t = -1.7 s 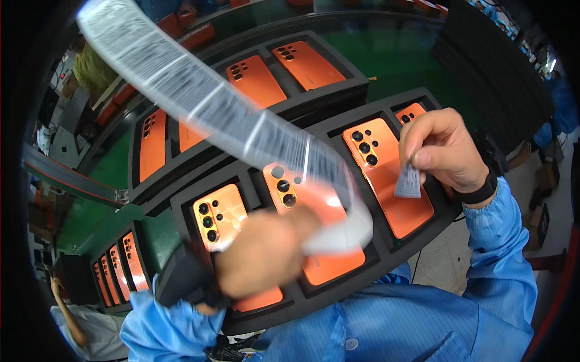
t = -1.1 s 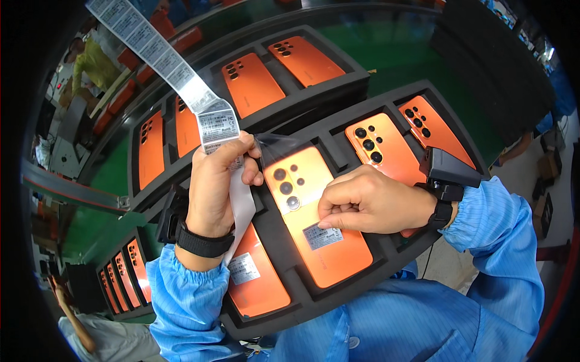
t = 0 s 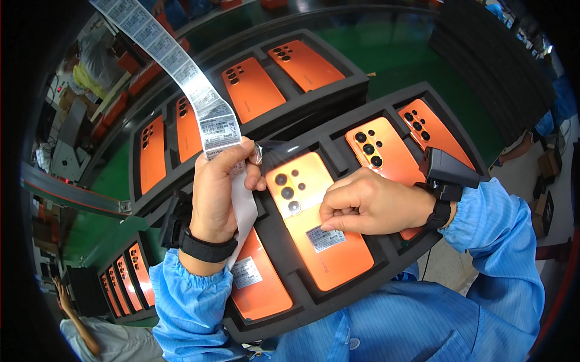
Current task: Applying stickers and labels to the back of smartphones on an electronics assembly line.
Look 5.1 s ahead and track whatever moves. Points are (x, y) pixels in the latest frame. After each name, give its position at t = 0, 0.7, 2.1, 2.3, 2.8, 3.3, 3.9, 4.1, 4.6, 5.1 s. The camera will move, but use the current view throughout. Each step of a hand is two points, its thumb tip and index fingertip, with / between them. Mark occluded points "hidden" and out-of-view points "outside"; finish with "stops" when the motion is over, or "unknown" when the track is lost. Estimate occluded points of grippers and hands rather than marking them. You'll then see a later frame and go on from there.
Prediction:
long strip of printed labels: (213, 113) (202, 100) (163, 105) (288, 102) (300, 97) (302, 101) (295, 70) (282, 79) (291, 75) (289, 78)
small printed label: hidden hidden (426, 232) (486, 129) (462, 113) (456, 139) (407, 195) (397, 195) (395, 194) hidden
left hand: (246, 145)/(253, 145) (248, 142)/(253, 148) (261, 110)/(288, 99) (387, 231)/(382, 212) (389, 246)/(392, 231) (399, 255)/(403, 243) (339, 120)/(340, 128) (340, 115)/(342, 125) (341, 115)/(342, 129) (342, 116)/(343, 130)
right hand: (327, 227)/(339, 222) (300, 222)/(266, 149) (438, 228)/(449, 210) (492, 145)/(503, 111) (473, 115)/(478, 103) (467, 132)/(467, 129) (409, 187)/(405, 181) (396, 185)/(393, 181) (393, 186)/(391, 183) unknown

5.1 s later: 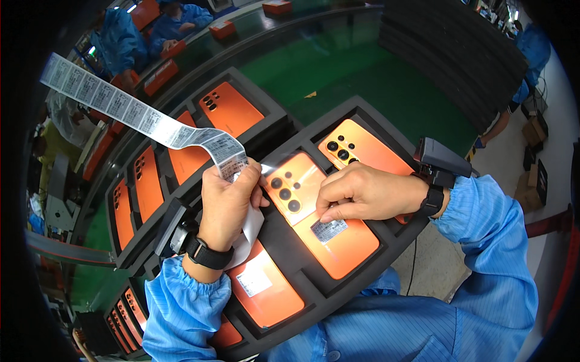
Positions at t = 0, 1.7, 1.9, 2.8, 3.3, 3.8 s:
long strip of printed labels: (199, 138) (103, 171) (108, 164) (141, 136) (134, 153) (260, 106)
small printed label: hidden hidden hidden hidden (293, 227) (445, 110)
left hand: (257, 161)/(263, 173) (265, 233)/(278, 188) (229, 195)/(269, 162) (242, 193)/(282, 167) (178, 175)/(226, 150) (391, 207)/(379, 192)

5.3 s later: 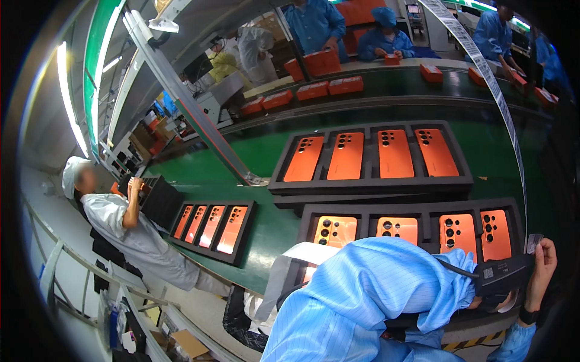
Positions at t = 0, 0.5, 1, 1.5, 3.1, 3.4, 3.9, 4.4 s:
long strip of printed labels: (509, 127) (521, 152) (460, 166) (463, 152) (461, 156) (460, 154) (450, 155) (237, 154)
small printed label: (533, 243) (539, 254) (519, 254) (497, 262) (495, 265) (494, 259) (494, 259) hidden
clear protective film: hidden hidden (494, 235) (493, 199) (490, 201) (490, 200) hidden hidden
left hand: (474, 313)/(473, 306) (444, 325)/(444, 320) (484, 212)/(485, 208) (483, 186)/(480, 188) (480, 188)/(477, 190) (481, 186)/(478, 188) (507, 215)/(497, 240) (167, 229)/(176, 234)
right hand: (539, 246)/(538, 246) (540, 255)/(539, 254) (525, 254)/(524, 250) (498, 258)/(500, 256) (494, 260)/(497, 260) (484, 266)/(498, 235) (527, 241)/(536, 208) (427, 202)/(427, 185)

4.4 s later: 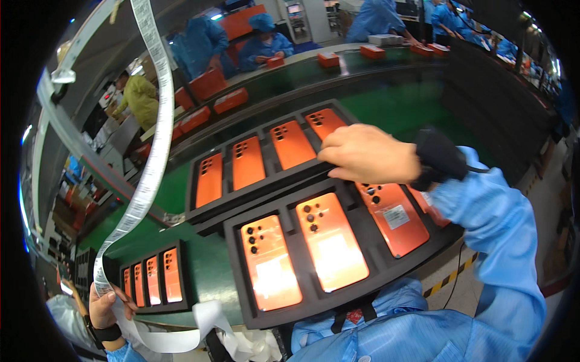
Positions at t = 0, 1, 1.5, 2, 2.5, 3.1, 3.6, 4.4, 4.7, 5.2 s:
long strip of printed labels: (145, 195) (143, 219) (210, 221) (201, 194) (175, 214) (193, 202) (181, 209) (186, 206) (187, 208) (180, 212)
black foam tray of orange phones: (270, 158) (349, 241) (341, 248) (340, 247) (308, 235) stops
left hand: (110, 295)/(121, 298) (178, 257)/(189, 266) (249, 280)/(231, 257) (206, 282)/(209, 266) (226, 308)/(234, 274) (213, 266)/(237, 257) (209, 265)/(233, 249) (213, 268)/(232, 248) (209, 265)/(230, 245) (214, 273)/(233, 256)
right hand: (338, 175)/(331, 160) (423, 282)/(424, 266) (429, 274)/(431, 257) (417, 274)/(416, 260) (222, 290)/(209, 272) (237, 286)/(225, 274) (235, 289)/(222, 271) (241, 283)/(229, 278) (244, 292)/(232, 286) (243, 284)/(231, 278)

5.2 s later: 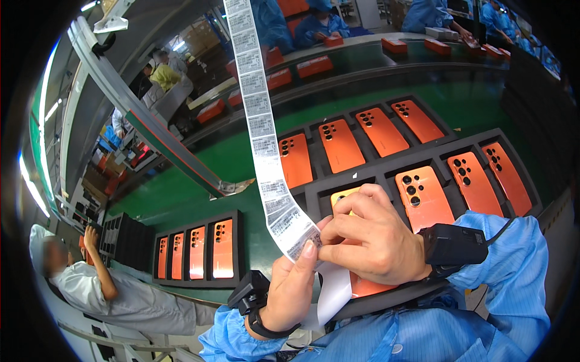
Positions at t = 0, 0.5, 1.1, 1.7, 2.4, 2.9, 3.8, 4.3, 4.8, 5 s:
long strip of printed labels: (269, 172) (268, 170) (273, 165) (273, 173) (273, 167) (272, 168) (324, 164) (362, 159) (361, 94) (333, 137)
small printed label: hidden hidden hidden hidden hidden (316, 252) (420, 181) (426, 188) (396, 261) (368, 253)
clear protective film: hidden hidden hidden hidden hidden hidden hidden hidden (362, 201) (354, 180)
left hand: (308, 245)/(328, 226) (310, 244)/(330, 223) (311, 251)/(331, 228) (303, 242)/(325, 225) (301, 237)/(318, 213) (299, 227)/(318, 208) (346, 298)/(357, 281) (357, 297)/(363, 286) (337, 182)/(342, 175) (337, 172)/(337, 173)
right hand: (339, 257)/(328, 250) (340, 262)/(329, 257) (342, 266)/(344, 260) (335, 256)/(324, 251) (340, 252)/(331, 248) (347, 261)/(334, 258) (433, 181)/(438, 167) (442, 182)/(443, 172) (407, 246)/(399, 242) (373, 245)/(378, 240)

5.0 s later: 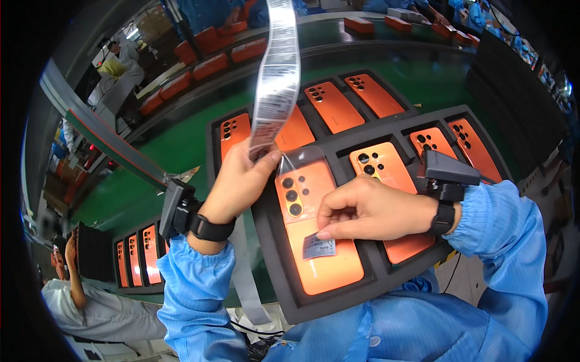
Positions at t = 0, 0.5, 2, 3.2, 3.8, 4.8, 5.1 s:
long strip of printed labels: (272, 113) (250, 120) (243, 118) (230, 144) (349, 119) (333, 126) (362, 95)
small printed label: hidden hidden hidden (270, 253) (439, 162) (452, 143) (463, 186)
left hand: (278, 153)/(279, 155) (282, 153)/(276, 157) (271, 151)/(272, 155) (258, 210)/(302, 193) (385, 259)/(386, 234) (383, 265)/(388, 255) (377, 198)/(379, 188)
right hand: (324, 236)/(331, 230) (323, 230)/(332, 224) (299, 219)/(274, 166) (321, 263)/(298, 252) (455, 184)/(472, 103) (465, 142)/(471, 129) (469, 173)/(464, 160)

